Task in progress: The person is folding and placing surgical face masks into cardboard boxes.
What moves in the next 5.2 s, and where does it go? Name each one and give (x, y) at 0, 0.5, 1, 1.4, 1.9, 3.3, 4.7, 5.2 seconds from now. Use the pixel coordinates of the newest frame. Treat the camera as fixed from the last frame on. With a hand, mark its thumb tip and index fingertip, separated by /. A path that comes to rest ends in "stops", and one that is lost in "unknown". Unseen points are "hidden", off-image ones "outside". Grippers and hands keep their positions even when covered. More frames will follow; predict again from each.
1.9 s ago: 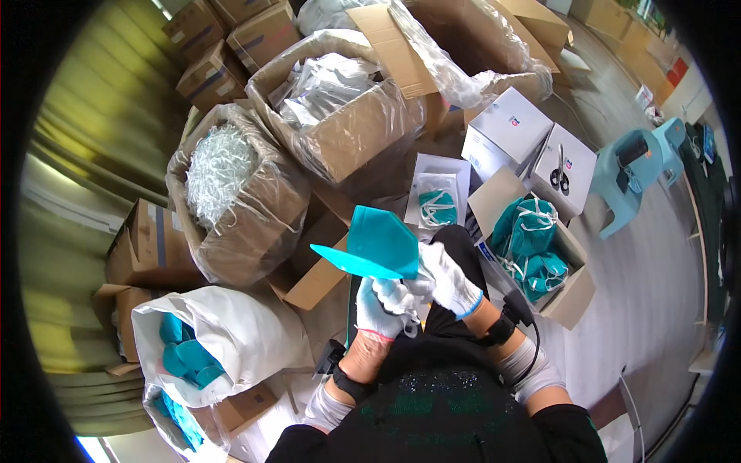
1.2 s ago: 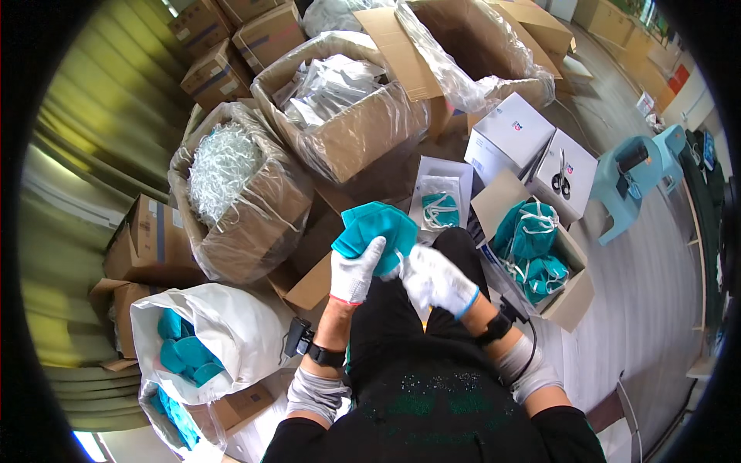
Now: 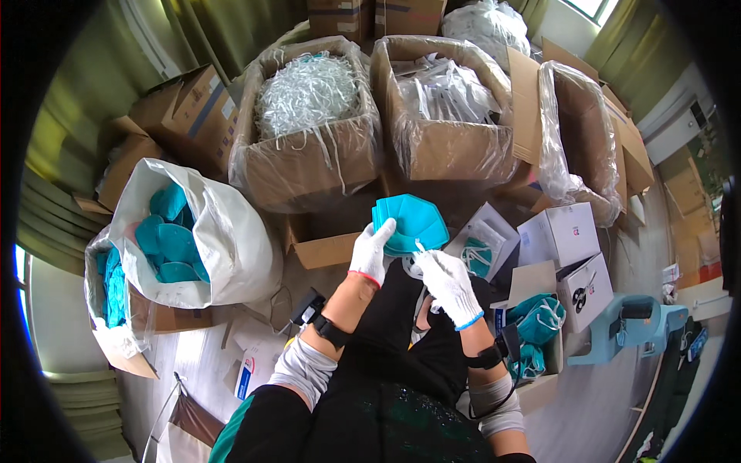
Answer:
stack of teal masks: (411, 222) (420, 239) (373, 264) (163, 212) (155, 230) hidden hidden hidden
bundle of white elastic straps: (418, 258) (439, 265) (535, 226) (437, 257) (467, 234) (511, 264) (560, 313) (530, 307)
left hand: (391, 221)/(395, 217) (431, 251)/(431, 249) (378, 273)/(378, 260) (179, 223)/(178, 220) (335, 236)/(340, 217) (463, 296)/(458, 310) (456, 302)/(451, 313) (497, 335)/(491, 347)
right hand: (423, 257)/(418, 266) (454, 243)/(464, 264) (525, 226)/(520, 233) (454, 241)/(449, 258) (480, 219)/(482, 243) (530, 256)/(527, 269) (563, 313)/(562, 336) (542, 295)/(542, 316)

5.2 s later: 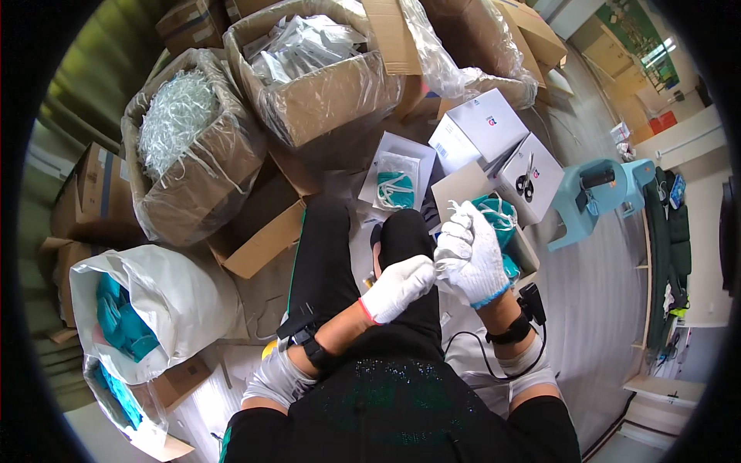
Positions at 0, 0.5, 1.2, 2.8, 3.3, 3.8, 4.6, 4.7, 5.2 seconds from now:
bundle of white elastic straps: (456, 222) (419, 277) (542, 261) (152, 119) hidden hidden hidden hidden hidden
teal folded mask: (395, 190) (395, 190) (395, 190) (395, 190) (395, 190) (395, 190) (388, 185) (381, 184) (379, 274)
clear plastic mask wrapper: (396, 179) (396, 179) (396, 179) (396, 179) (396, 179) (398, 181) (385, 173) (378, 171) (370, 268)
left hand: (432, 267)/(435, 281) (408, 288)/(403, 304) (266, 235)/(273, 245) (145, 142)/(169, 133) (322, 188)/(319, 186) (391, 204)/(369, 192) (375, 190)/(370, 183) (370, 193)/(367, 186) (364, 263)/(363, 249)
right hand: (466, 204)/(474, 227) (412, 298)/(415, 298) (510, 273)/(513, 281) (399, 289)/(396, 291) (391, 258)/(394, 235) (396, 247)/(396, 233) (389, 243)/(389, 233) (391, 239)/(392, 229) (374, 233)/(377, 232)

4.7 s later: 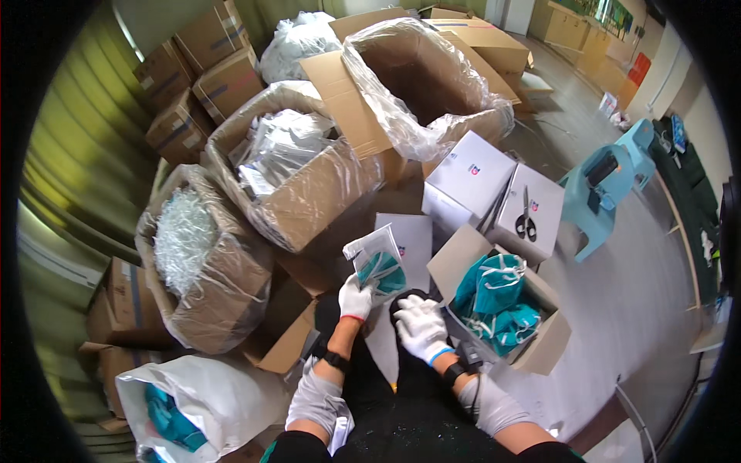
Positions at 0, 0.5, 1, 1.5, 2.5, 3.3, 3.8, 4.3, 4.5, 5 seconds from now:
teal folded mask: (382, 273) (391, 366) (431, 394) (349, 336) (262, 329) (252, 333) (278, 349) (280, 353) (288, 328) (284, 336)
clear plastic mask wrapper: (376, 262) (381, 362) (424, 390) (349, 322) (353, 304) (260, 147) stops
white elastic mask straps: hidden hidden hidden (346, 332) (276, 324) (273, 332) (298, 350) (303, 354) (306, 356) (324, 357)
left hand: (375, 282)/(371, 275) (377, 356)/(375, 342) (384, 395)/(383, 394) (306, 340)/(314, 326) (260, 337)/(260, 334) (262, 348)/(264, 342) (286, 357)/(277, 350) (302, 369)/(295, 367) (298, 363)/(267, 357) (296, 339)/(296, 331)
right hand: (402, 324)/(401, 315) (379, 329)/(383, 326) (405, 282)/(401, 286) (376, 335)/(374, 322) (377, 295)/(374, 288) (278, 246)/(280, 251) (315, 318)/(295, 307) (324, 329)/(309, 323) (332, 313)/(321, 304) (321, 342)/(325, 355)

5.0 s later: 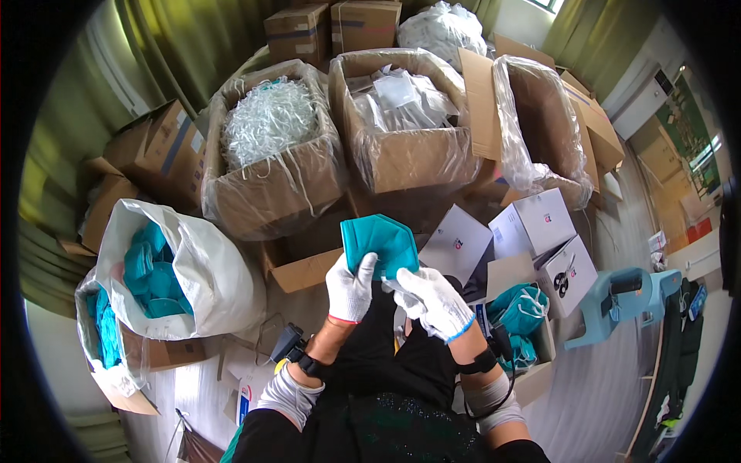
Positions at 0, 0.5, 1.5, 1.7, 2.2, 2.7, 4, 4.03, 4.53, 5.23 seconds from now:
teal folded mask: (380, 245) (405, 293) (387, 251) (445, 319) (324, 261) (146, 260) (157, 273) stops
white elastic mask straps: (394, 286) (466, 223) (396, 307) (456, 220) (405, 288) (415, 277) (438, 278) (439, 284) (409, 297) (382, 293)
left hand: (374, 257)/(373, 251) (404, 296)/(408, 307) (395, 269)/(392, 269) (438, 333)/(435, 332) (341, 277)/(343, 275) (169, 253)/(182, 260) (426, 308)/(422, 313) (426, 313)/(422, 318) (407, 297)/(407, 313) (383, 302)/(373, 311)
right hand: (405, 270)/(392, 285) (470, 217)/(459, 223) (409, 266)/(406, 278) (476, 235)/(480, 250) (425, 260)/(419, 267) (426, 256)/(418, 266) (457, 244)/(444, 249) (461, 244)/(447, 249) (415, 289)/(415, 303) (386, 271)/(391, 272)

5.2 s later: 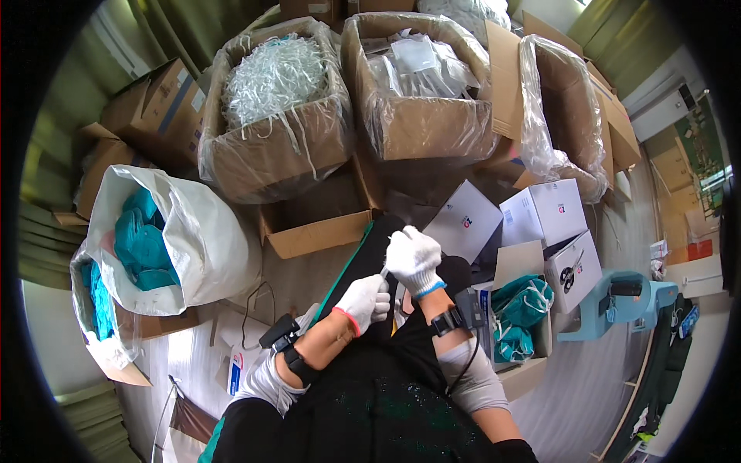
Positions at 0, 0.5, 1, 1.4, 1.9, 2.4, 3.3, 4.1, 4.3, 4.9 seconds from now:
white elastic mask straps: (384, 271) (391, 271) (439, 224) (400, 225) (367, 219) (321, 160) hidden hidden hidden hidden
teal mask with white straps: hidden hidden hidden hidden hidden hidden (520, 293) (519, 284) (517, 284) (550, 317)
teal mask with white straps: hidden hidden hidden hidden hidden hidden (525, 348) (516, 344) (521, 352) (542, 351)
left hand: (385, 280)/(374, 291) (380, 292)/(362, 308) (326, 253)/(335, 250) (397, 241)/(384, 212) (366, 225)/(373, 225) (325, 156)/(329, 170) (440, 251)/(438, 255) (507, 293)/(503, 278) (513, 295)/(502, 284) (540, 300)/(545, 297)
right hand: (390, 247)/(396, 248) (402, 238)/(409, 235) (441, 218)/(442, 224) (415, 215)/(397, 223) (381, 250)/(367, 238) (421, 324)/(414, 324) (463, 327)/(459, 322) (532, 344)/(539, 338) (530, 360)/(533, 351) (531, 369)/(540, 360)

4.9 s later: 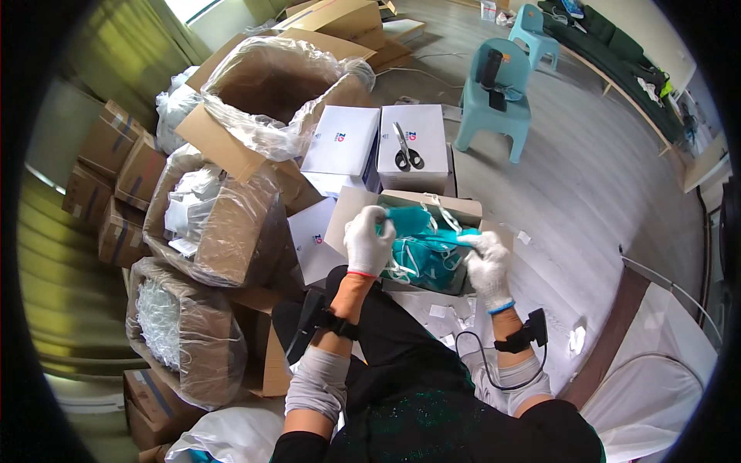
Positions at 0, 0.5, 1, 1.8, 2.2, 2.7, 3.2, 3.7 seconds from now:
teal mask with white straps: (404, 221) (330, 241) (343, 245) (368, 238) (364, 240) (350, 245) (333, 252) (310, 251)
teal mask with white straps: (449, 238) (454, 226) (423, 247) (389, 246) (382, 242) (372, 237) (354, 241) (336, 240)
left hand: (387, 221)/(385, 215) (319, 217)/(327, 214) (350, 226)/(369, 227) (353, 228)/(362, 220) (352, 233)/(361, 234) (369, 251)/(369, 244) (357, 257)/(363, 263) (327, 251)/(329, 243)
right hand: (472, 253)/(464, 241) (478, 221)/(472, 226) (451, 231)/(441, 232) (404, 240)/(398, 238) (403, 241)/(393, 244) (385, 238)/(379, 233) (367, 246)/(362, 241) (345, 269)/(349, 277)

